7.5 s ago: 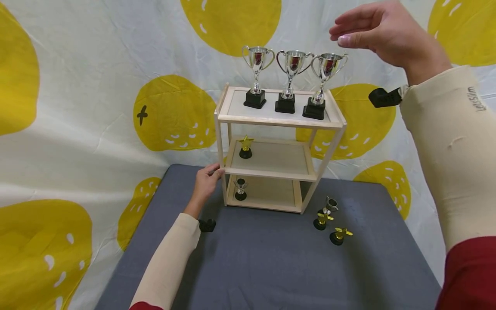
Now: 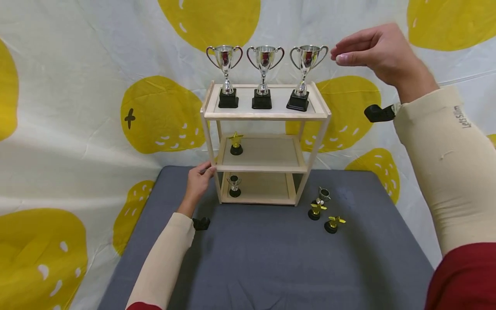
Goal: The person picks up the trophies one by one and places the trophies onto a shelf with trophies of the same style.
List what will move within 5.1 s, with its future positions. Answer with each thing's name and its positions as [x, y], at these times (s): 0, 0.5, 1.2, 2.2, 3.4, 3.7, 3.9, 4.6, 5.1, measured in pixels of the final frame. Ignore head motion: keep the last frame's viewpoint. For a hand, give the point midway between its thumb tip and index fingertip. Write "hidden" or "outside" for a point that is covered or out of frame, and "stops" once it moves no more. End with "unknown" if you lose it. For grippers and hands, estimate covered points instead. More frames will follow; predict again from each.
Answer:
right hand: [342, 55] [351, 82] [360, 134] [356, 179] [349, 211] [346, 216] [343, 219] [343, 222] [342, 224]

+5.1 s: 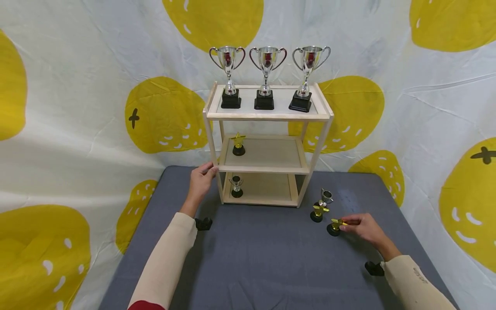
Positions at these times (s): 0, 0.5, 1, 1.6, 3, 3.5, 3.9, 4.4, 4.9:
small gold star trophy with black base: [336, 226] [335, 227] [336, 226] [339, 223] [336, 217] [333, 215] [329, 213] [325, 211] [320, 208]
right hand: [345, 226] [346, 227] [347, 226] [349, 221] [347, 214] [345, 212] [340, 211] [336, 208] [330, 205]

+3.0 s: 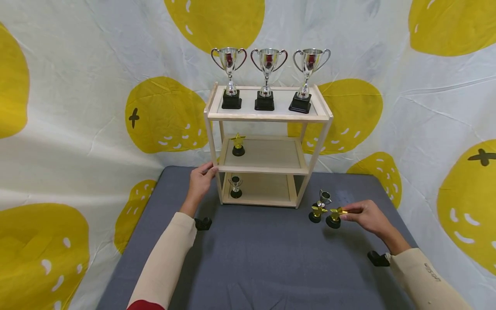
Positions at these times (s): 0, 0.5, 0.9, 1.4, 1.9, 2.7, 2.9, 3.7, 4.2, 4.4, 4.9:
small gold star trophy with black base: [335, 217] [331, 215] [328, 213] [324, 211] [319, 208] [309, 203] [307, 202] [303, 199] [298, 198] [296, 198] [290, 195]
right hand: [345, 215] [343, 213] [339, 211] [334, 208] [329, 205] [319, 200] [318, 200] [312, 198] [308, 196] [306, 195] [299, 193]

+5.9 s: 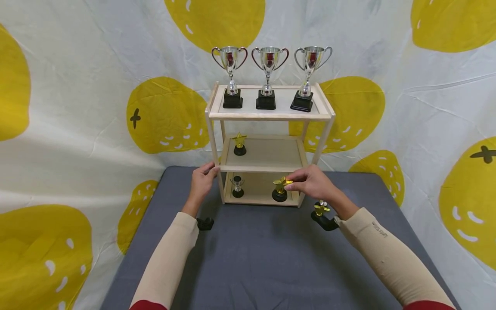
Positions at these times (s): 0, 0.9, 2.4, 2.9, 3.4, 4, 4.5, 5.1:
small gold star trophy with black base: [280, 189] [272, 177] [269, 164] [267, 160] [266, 158] [264, 155] stops
right hand: [289, 187] [280, 175] [277, 160] [276, 156] [274, 152] [271, 149] stops

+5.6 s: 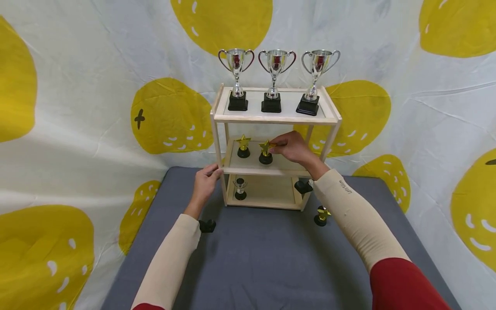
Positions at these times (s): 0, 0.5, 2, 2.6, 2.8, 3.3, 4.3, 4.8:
right hand: [274, 147] [274, 145] [275, 143] [276, 142] [276, 142] [276, 142] [284, 139] [290, 146]

